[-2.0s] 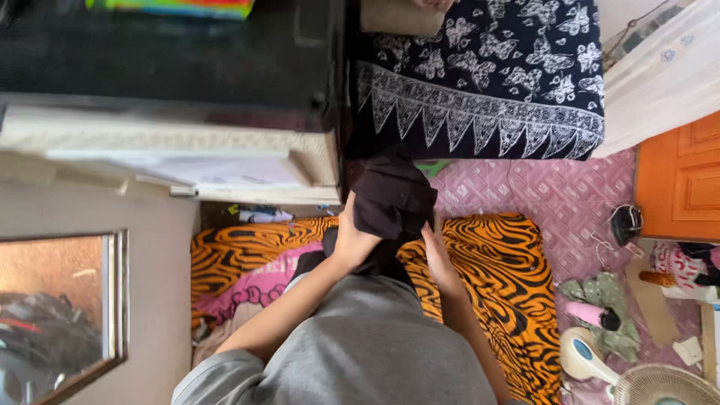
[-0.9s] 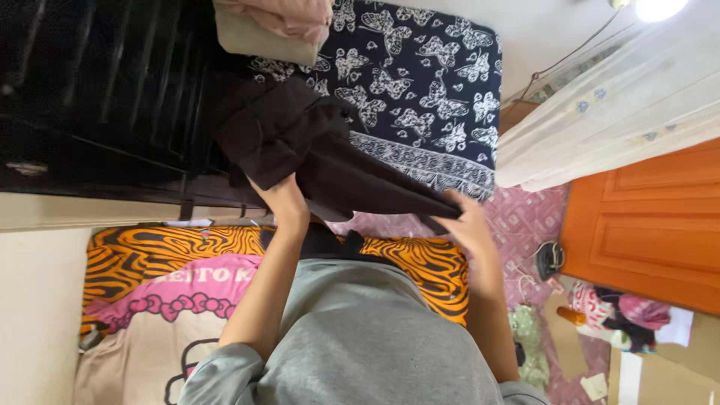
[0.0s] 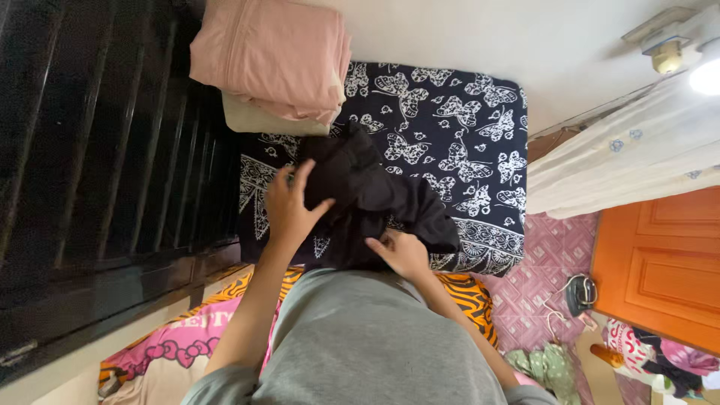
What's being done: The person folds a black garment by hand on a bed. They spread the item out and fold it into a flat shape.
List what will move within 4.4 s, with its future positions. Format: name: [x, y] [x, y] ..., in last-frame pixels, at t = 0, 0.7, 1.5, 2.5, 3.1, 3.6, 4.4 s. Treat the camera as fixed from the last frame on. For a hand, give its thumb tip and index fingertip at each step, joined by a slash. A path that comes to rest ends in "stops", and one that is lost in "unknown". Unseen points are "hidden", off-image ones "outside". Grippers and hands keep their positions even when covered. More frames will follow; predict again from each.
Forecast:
black garment: [366, 197] [357, 198] [386, 190] [373, 183] [358, 186] [344, 185] [381, 201]
left hand: [329, 198]/[309, 162] [269, 161]/[257, 143] [270, 153]/[234, 136] [226, 155]/[208, 129] [269, 168]/[244, 149] [170, 182]/[188, 175] [311, 177]/[276, 159]
right hand: [370, 241]/[386, 244] [438, 218]/[434, 230] [522, 162]/[536, 142] [558, 226]/[554, 211] [466, 205]/[487, 178] [539, 175]/[540, 165] [540, 179]/[549, 165]

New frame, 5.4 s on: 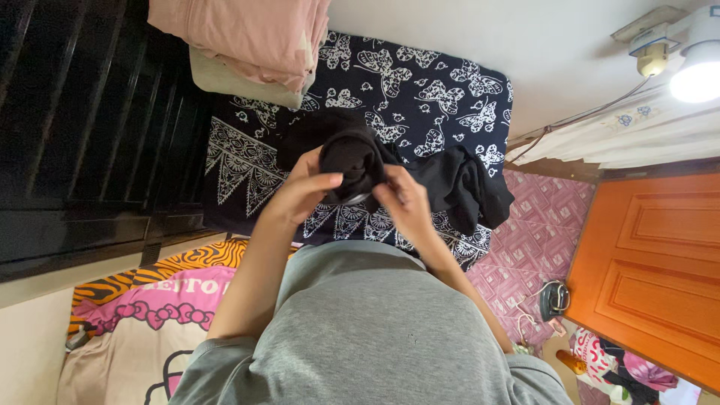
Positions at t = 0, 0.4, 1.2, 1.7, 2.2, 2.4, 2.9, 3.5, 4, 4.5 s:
black garment: [377, 169] [378, 175] [387, 188] [393, 185] [390, 185] [387, 184] [381, 182] [374, 186] [374, 186] [361, 187]
left hand: [338, 179]/[352, 150] [322, 174]/[324, 149] [365, 167]/[363, 180] [368, 184]/[346, 163] [346, 192]/[343, 181] [358, 188]/[351, 180] [345, 196]/[341, 192] [353, 223]/[346, 196] [325, 172]/[325, 170] [313, 159]/[315, 172]
right hand: [375, 187]/[376, 170] [404, 181]/[400, 176] [391, 196]/[392, 172] [436, 172]/[417, 166] [443, 179]/[462, 161] [426, 183]/[431, 178] [385, 200]/[385, 197] [379, 187]/[373, 189] [410, 172]/[423, 167] [366, 185]/[377, 182]

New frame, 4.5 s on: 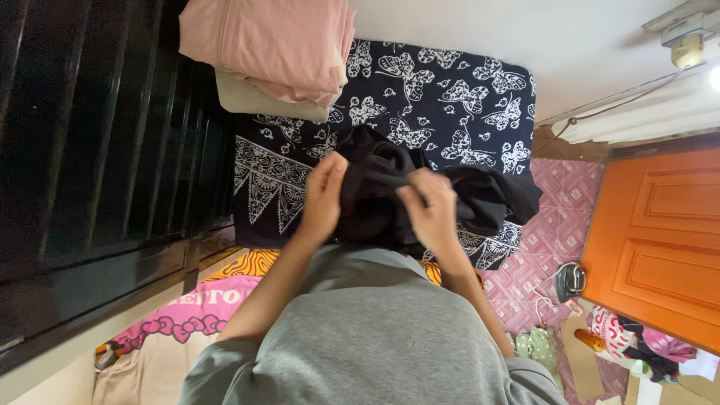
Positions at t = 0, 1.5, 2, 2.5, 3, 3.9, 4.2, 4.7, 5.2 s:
black garment: [394, 189] [403, 173] [417, 183] [433, 178] [421, 169] [422, 167] [408, 170] [416, 177] [415, 178]
left hand: [343, 163]/[345, 176] [357, 165]/[366, 164] [386, 205]/[376, 193] [314, 168]/[313, 159] [411, 205]/[393, 181] [392, 183]/[400, 183] [331, 152]/[333, 160] [393, 188]/[394, 164] [382, 163]/[398, 161]
right hand: [400, 187]/[410, 183] [382, 197]/[388, 195] [435, 183]/[438, 187] [573, 181]/[570, 181] [448, 182]/[442, 202] [407, 197]/[412, 191] [490, 171]/[487, 158] [466, 187]/[465, 188] [420, 192]/[425, 186]

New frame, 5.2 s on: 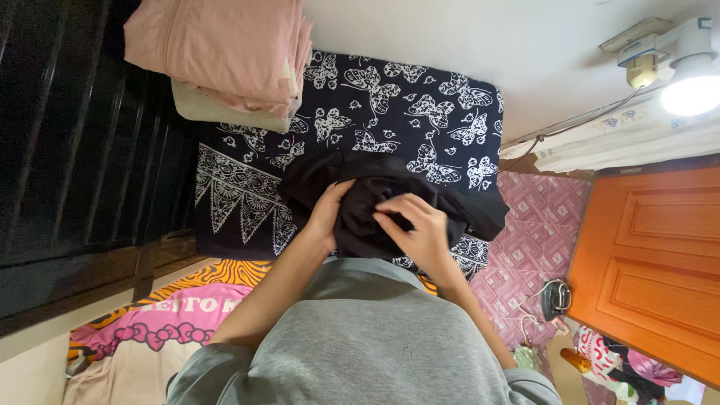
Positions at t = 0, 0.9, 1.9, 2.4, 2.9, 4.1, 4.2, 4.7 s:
left hand: [353, 182]/[369, 180] [355, 195]/[370, 183] [385, 205]/[369, 189] [358, 188]/[363, 192] [298, 168]/[309, 161] [371, 219]/[366, 216] [372, 219]/[371, 211] [346, 198]/[343, 195]
right hand: [386, 210]/[389, 204] [422, 198]/[416, 204] [444, 182]/[438, 194] [375, 207]/[380, 191] [437, 190]/[437, 184] [376, 210]/[385, 199] [384, 199]/[392, 193] [411, 185]/[402, 193]

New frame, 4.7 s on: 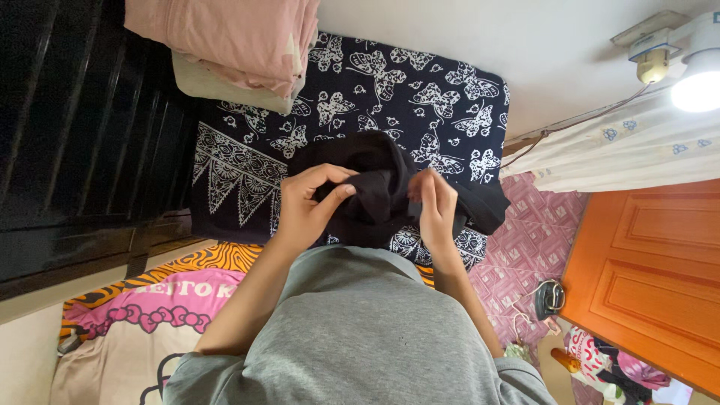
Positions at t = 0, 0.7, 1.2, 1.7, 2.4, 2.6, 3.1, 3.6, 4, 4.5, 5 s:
left hand: [353, 186]/[350, 183] [298, 158]/[304, 159] [378, 230]/[373, 220] [381, 226]/[385, 199] [312, 183]/[319, 166] [311, 170]/[317, 143] [362, 183]/[362, 177] [363, 192]/[362, 187] [359, 183]/[348, 161] [359, 201]/[353, 187] [319, 170]/[313, 149]
right hand: [420, 177]/[410, 185] [383, 217]/[387, 189] [382, 203]/[374, 199] [367, 222]/[366, 207] [451, 173]/[455, 178] [459, 184]/[457, 186] [397, 198]/[390, 189] [383, 223]/[383, 220] [371, 211]/[366, 206] [431, 185]/[430, 180] [450, 173]/[451, 174]

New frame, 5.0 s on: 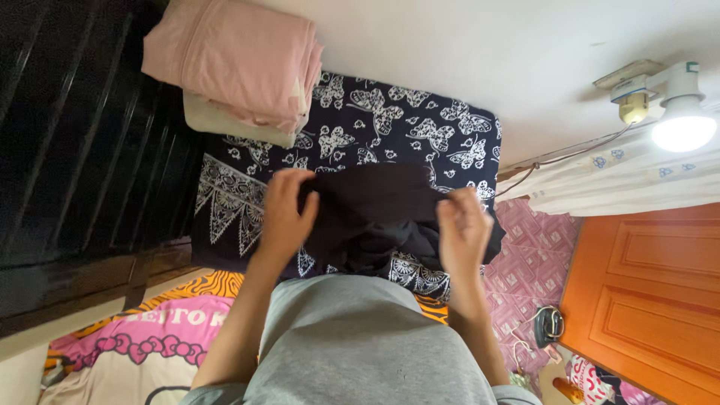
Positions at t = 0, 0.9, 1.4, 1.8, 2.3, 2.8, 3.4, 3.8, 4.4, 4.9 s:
black garment: [380, 211] [378, 216] [373, 212] [360, 207] [358, 211] [353, 211] [365, 202] [360, 212] [327, 211] [331, 207]
left hand: [318, 196]/[313, 175] [376, 224]/[356, 198] [337, 200]/[336, 196] [327, 194]/[332, 180] [295, 184]/[295, 194] [329, 221]/[327, 186] [304, 218]/[328, 194] [322, 215]/[337, 189] [234, 221]/[244, 209] [258, 199]/[248, 173]
right hand: [444, 199]/[446, 200] [401, 205]/[399, 212] [408, 197]/[400, 200] [371, 216]/[375, 178] [377, 201]/[383, 194] [377, 209]/[388, 198] [348, 215]/[358, 224] [382, 198]/[377, 202] [350, 230]/[369, 226] [383, 231]/[405, 217]

